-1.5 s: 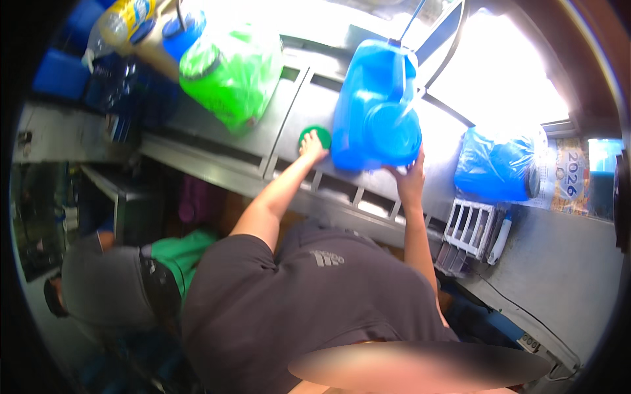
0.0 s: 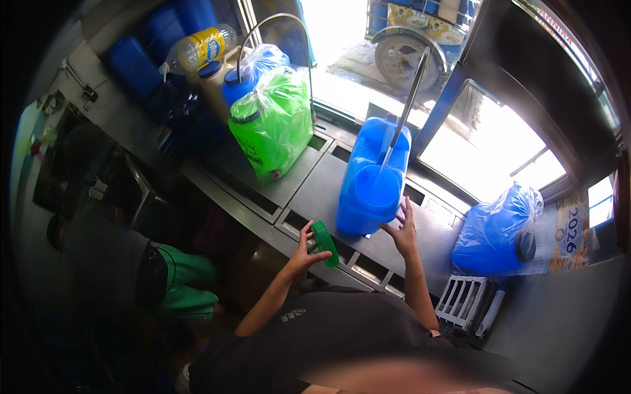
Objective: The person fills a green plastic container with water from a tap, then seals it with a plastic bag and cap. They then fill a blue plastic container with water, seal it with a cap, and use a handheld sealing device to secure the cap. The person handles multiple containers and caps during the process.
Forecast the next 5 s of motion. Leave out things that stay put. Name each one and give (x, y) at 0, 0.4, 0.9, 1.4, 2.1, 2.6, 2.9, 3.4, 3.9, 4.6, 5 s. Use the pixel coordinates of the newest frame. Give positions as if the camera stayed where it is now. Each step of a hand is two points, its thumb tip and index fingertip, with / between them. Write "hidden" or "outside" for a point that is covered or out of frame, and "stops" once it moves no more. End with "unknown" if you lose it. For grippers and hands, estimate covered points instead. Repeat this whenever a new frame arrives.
green plastic screw cap: (324, 243) (354, 254) (366, 248) (367, 243) (373, 243) (362, 234) (348, 220) (334, 216) (333, 216) (330, 213) (333, 222)
left hand: (331, 256)/(312, 220) (358, 281)/(350, 223) (367, 269)/(366, 218) (370, 265)/(366, 215) (374, 266)/(370, 215) (367, 260)/(350, 204) (341, 237)/(337, 201) (311, 218)/(335, 208) (301, 213)/(331, 204) (304, 212)/(327, 204) (311, 226)/(329, 217)
right hand: (379, 224)/(409, 196) (416, 177)/(417, 160) (390, 146)/(381, 151) (387, 149)/(379, 152) (389, 150)/(382, 154) (398, 146)/(396, 145) (413, 182)/(417, 171) (397, 221)/(400, 225) (382, 218)/(388, 226) (419, 170)/(412, 171) (408, 150)/(402, 154)

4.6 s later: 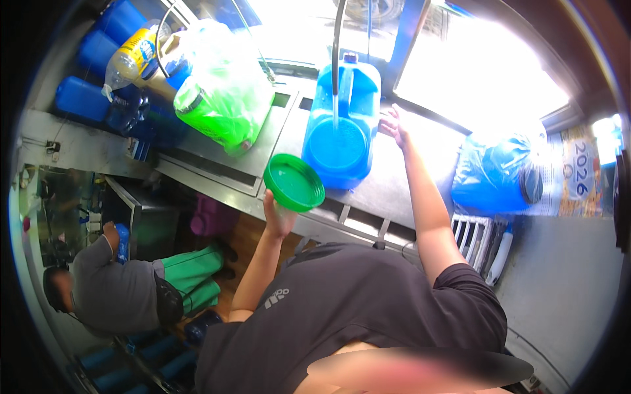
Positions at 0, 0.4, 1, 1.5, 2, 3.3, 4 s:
green plastic screw cap: (294, 182) (300, 191) (300, 191) (300, 187) (300, 185) (303, 211) (321, 218)
left hand: (264, 190)/(291, 172) (274, 204)/(297, 185) (272, 203)/(296, 184) (273, 197)/(298, 180) (275, 194)/(299, 178) (272, 213)/(301, 199) (297, 217)/(323, 208)
right hand: (395, 107)/(389, 108) (380, 86)/(374, 91) (371, 51)/(368, 50) (346, 59)/(346, 54) (346, 57)/(346, 53) (346, 179)/(374, 141) (345, 178)/(374, 137)

